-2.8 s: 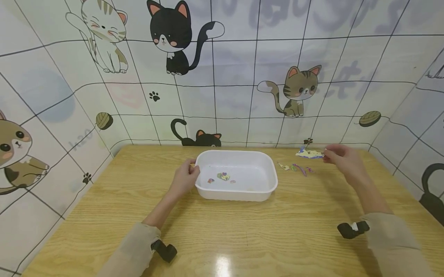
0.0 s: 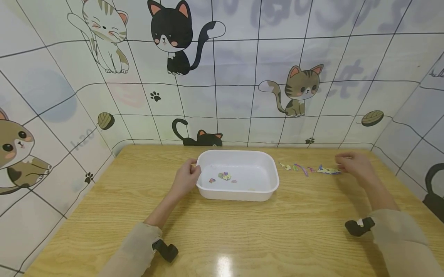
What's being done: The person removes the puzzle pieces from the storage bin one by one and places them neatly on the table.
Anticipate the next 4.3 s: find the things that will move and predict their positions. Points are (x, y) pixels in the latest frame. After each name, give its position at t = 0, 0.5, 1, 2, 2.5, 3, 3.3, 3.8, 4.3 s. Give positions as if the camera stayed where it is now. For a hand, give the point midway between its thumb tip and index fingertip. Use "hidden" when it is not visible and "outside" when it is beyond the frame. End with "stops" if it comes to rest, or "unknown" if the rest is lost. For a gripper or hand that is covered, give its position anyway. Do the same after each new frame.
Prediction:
right hand: (340, 157) (316, 151) (286, 156) (241, 176) (239, 181) (239, 185) (239, 186) (239, 187) (239, 183)

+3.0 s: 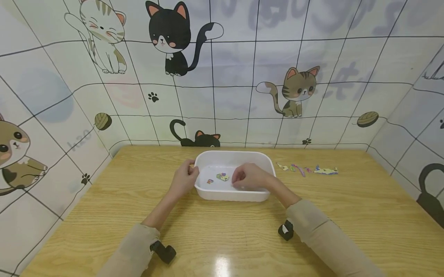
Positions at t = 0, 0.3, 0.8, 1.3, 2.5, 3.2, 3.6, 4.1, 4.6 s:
tiny pale pink puzzle piece: (232, 183) (232, 183) (232, 183) (231, 182) (262, 162) (287, 165) (289, 171) (285, 180) (284, 181)
right hand: (237, 185) (237, 186) (237, 187) (236, 183) (267, 164) (292, 166) (294, 172) (291, 180) (290, 180)

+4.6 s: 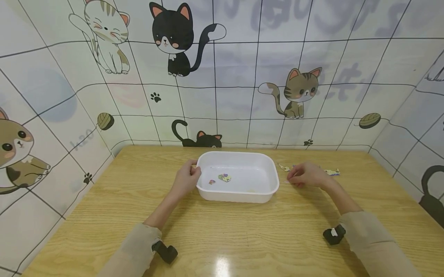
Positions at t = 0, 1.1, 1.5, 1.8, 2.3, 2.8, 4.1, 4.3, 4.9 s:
right hand: (292, 181) (294, 164) (280, 160) (267, 162) (249, 168) (236, 171) (230, 180) stops

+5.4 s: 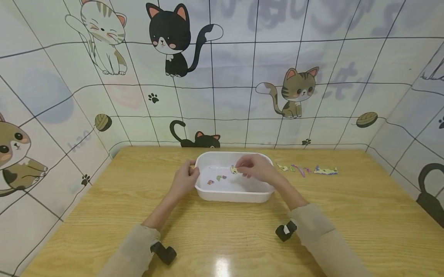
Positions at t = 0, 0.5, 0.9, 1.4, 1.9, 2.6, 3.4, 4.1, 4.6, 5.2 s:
small yellow puzzle piece: (234, 169) (249, 163) (267, 162) (288, 170) (295, 180) stops
right hand: (240, 170) (256, 164) (275, 164) (296, 171) (302, 180) (303, 179) (280, 163) (245, 168) (231, 172) (227, 177)

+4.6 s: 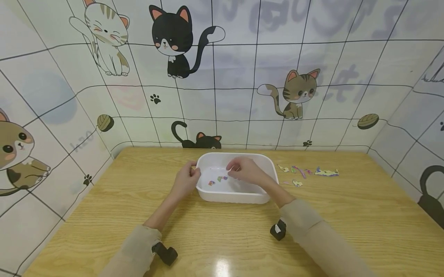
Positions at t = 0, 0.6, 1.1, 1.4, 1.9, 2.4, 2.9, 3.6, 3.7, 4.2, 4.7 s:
green and purple puzzle piece: (223, 178) (223, 178) (222, 178) (222, 178) (220, 175) (229, 165) (254, 158) (294, 167) (298, 170) (311, 182) (311, 185)
right hand: (232, 173) (228, 178) (228, 181) (229, 182) (227, 178) (236, 167) (261, 161) (301, 169) (307, 172) (318, 184) (317, 183)

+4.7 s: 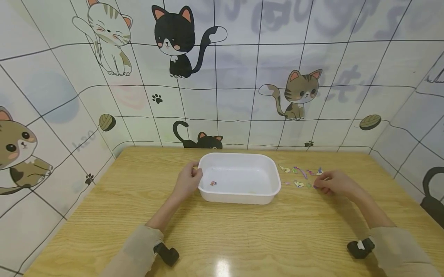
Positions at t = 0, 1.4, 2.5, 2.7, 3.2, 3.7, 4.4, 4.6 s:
small red and orange puzzle piece: (213, 183) (213, 183) (213, 183) (213, 186) (212, 187) (212, 181) (228, 172) (233, 171)
right hand: (319, 184) (247, 169) (217, 184) (218, 186) (217, 186) (216, 182) (232, 174) (238, 173)

